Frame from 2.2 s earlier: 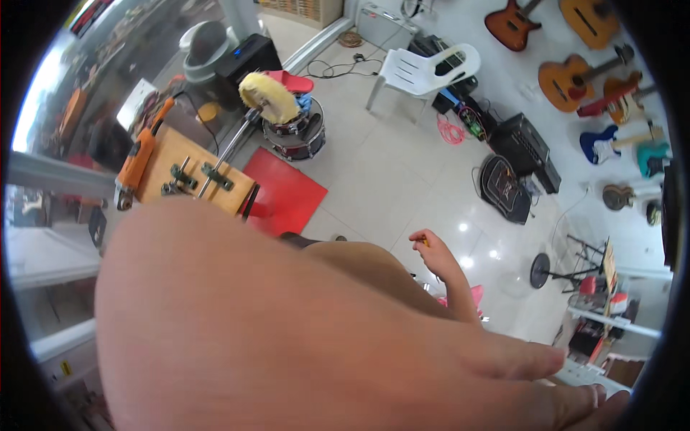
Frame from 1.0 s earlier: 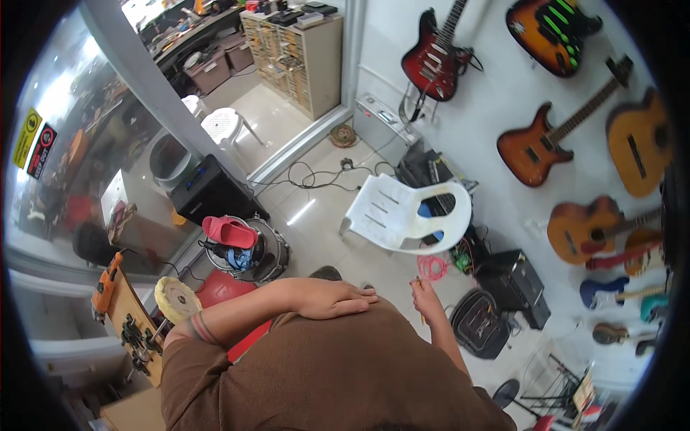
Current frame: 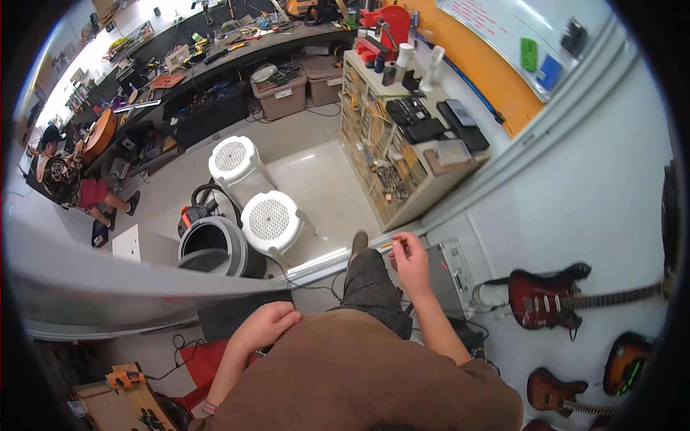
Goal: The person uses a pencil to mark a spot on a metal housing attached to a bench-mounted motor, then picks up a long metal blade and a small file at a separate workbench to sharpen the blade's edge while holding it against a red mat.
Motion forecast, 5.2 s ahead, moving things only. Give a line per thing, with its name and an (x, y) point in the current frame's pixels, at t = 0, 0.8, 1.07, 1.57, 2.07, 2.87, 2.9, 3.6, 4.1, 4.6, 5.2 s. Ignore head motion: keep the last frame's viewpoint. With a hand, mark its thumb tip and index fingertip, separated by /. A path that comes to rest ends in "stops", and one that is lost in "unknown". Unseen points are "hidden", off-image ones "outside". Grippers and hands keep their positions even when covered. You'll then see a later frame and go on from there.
yellow pencil: (388, 249) (335, 72) (336, 60) (348, 84) (340, 92) (363, 108) (364, 110) (366, 116) stops
clear plastic drawer with grey abrasive strip: hidden hidden hidden hidden hidden hidden hidden (354, 94) (337, 95) (348, 96) hidden
left hand: (302, 318)/(294, 324) (339, 83)/(345, 88) (336, 70)/(337, 74) (336, 87)/(337, 90) (324, 91)/(326, 95) (356, 104)/(358, 107) (357, 106)/(360, 110) (353, 88)/(355, 92) (316, 97)/(316, 101) (338, 95)/(339, 101) (345, 97)/(347, 101)
right hand: (394, 243)/(392, 241) (349, 97)/(344, 95) (352, 94)/(350, 96) (336, 91)/(334, 97) (346, 98)/(342, 102) (364, 127)/(359, 131) (363, 128)/(358, 131) (357, 132)/(356, 133) (352, 127)/(354, 130) (347, 115)/(351, 119) (321, 129)/(320, 131)

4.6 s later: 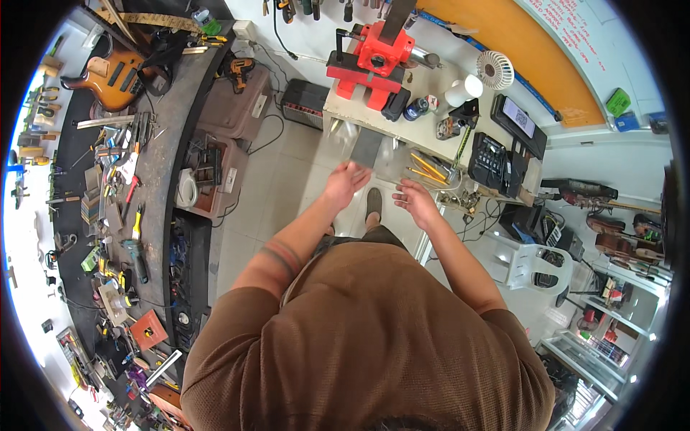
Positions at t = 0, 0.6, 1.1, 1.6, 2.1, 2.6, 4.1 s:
clear plastic drawer of files: hidden (366, 147) (358, 166) stops
left hand: (352, 162)/(357, 164) (355, 152)/(358, 152) (340, 198)/(343, 198) (343, 201)/(350, 204) stops
right hand: (403, 187)/(399, 180) (391, 223)/(387, 222) (378, 220)/(374, 220) (373, 211)/(371, 217) (382, 199)/(384, 197) (379, 202)/(385, 195) (384, 186)/(386, 181)

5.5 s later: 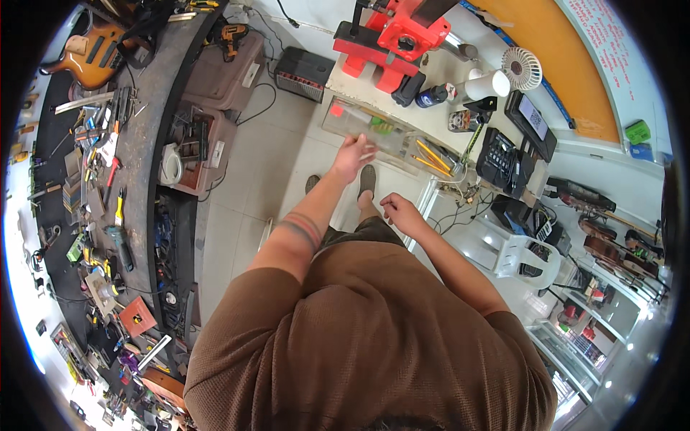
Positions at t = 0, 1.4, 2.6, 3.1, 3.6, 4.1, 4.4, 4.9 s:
wide-bladed hand saw with pale handle: hidden hidden hidden hidden hidden (40, 263) (58, 294) (68, 283)
left hand: (361, 133)/(364, 138) (279, 202)/(281, 205) (110, 174)/(113, 169) (104, 152)/(107, 146) (105, 188)/(107, 180) (85, 236)/(83, 224) (104, 268)/(102, 265) (116, 247)/(114, 245)
right hand: (385, 206)/(382, 204) (344, 154)/(339, 157) unknown

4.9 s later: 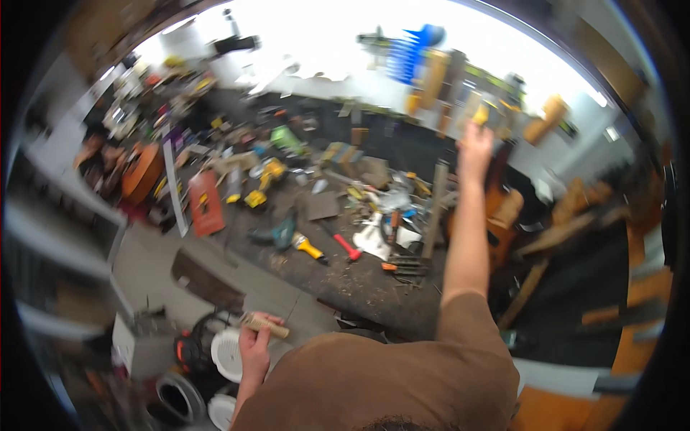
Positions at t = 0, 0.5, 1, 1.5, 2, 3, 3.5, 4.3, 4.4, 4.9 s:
wide-bladed hand saw with pale handle: (229, 301) (186, 384) outside outside hidden hidden hidden hidden hidden (65, 368)
file with yellow and black handle: (481, 112) (269, 317) (218, 407) outside outside outside outside (99, 400) (102, 400) (106, 393)
left hand: (267, 323)/(269, 316) (236, 380)/(233, 371) outside outside outside unknown
right hand: (474, 122)/(471, 127) (293, 318)/(285, 305) (228, 393)/(235, 388) outside outside outside outside (97, 394)/(94, 386) (101, 394)/(98, 387) (108, 386)/(108, 382)

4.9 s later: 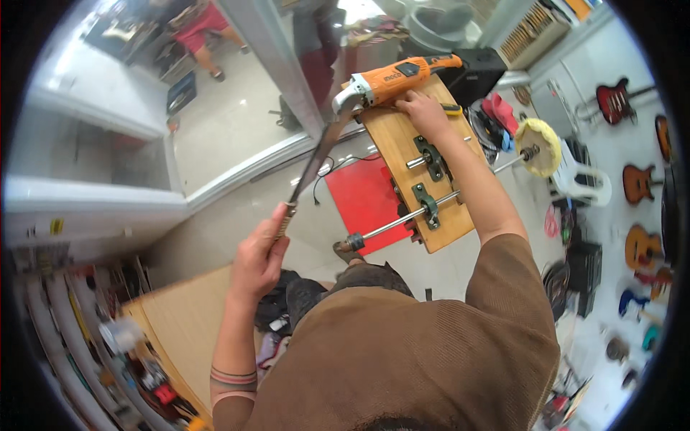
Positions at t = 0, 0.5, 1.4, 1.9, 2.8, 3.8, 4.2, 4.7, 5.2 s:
wide-bladed hand saw with pale handle: (313, 167) (361, 161) (360, 165) (363, 165) (362, 170) (369, 163) (361, 164) (383, 149) (380, 153)
file with yellow and black handle: (431, 108) (396, 116) stops
left hand: (284, 240)/(282, 204) (309, 195)/(331, 172) (308, 193)/(333, 169) (308, 194)/(333, 171) (307, 203)/(330, 177) (317, 192)/(341, 169) (314, 192)/(339, 168) (327, 183)/(351, 160) (333, 185)/(359, 159)
right hand: (410, 109)/(399, 103) (449, 159)/(456, 149) (371, 182)/(388, 160) (370, 183)/(384, 160) (374, 184)/(385, 159) (375, 185)/(384, 163) (381, 188)/(392, 163) (382, 190)/(393, 165) (388, 192)/(399, 167)

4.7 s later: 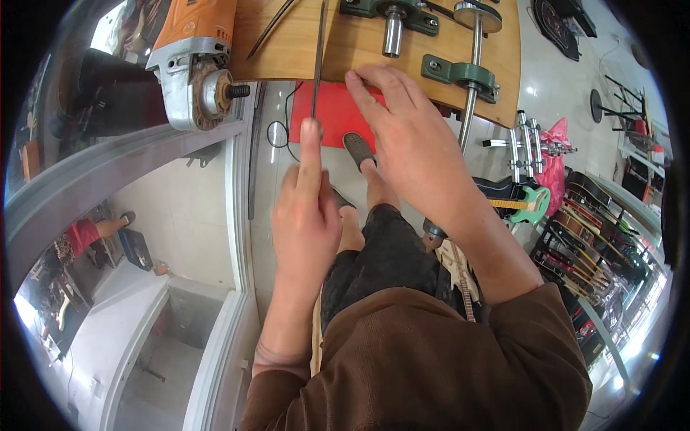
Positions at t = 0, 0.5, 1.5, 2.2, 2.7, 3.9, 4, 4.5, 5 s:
wide-bladed hand saw with pale handle: (318, 75) (324, 86) (324, 126) (328, 103) (324, 125) (320, 131) (320, 111) (322, 57) (324, 101)
left hand: (317, 196)/(304, 142) (325, 188)/(313, 131) (324, 221)/(314, 178) (332, 203)/(320, 156) (328, 221)/(317, 178) (326, 232)/(312, 193) (325, 210)/(311, 166) (328, 183)/(314, 135) (328, 198)/(313, 154)
right hand: (388, 125)/(361, 80) (398, 119)/(373, 73) (413, 70)/(397, 10) (403, 64)/(383, 10) (415, 60)/(379, 10) (417, 61)/(381, 12) (417, 60)/(382, 9) (424, 61)/(394, 8) (425, 63)/(396, 11)

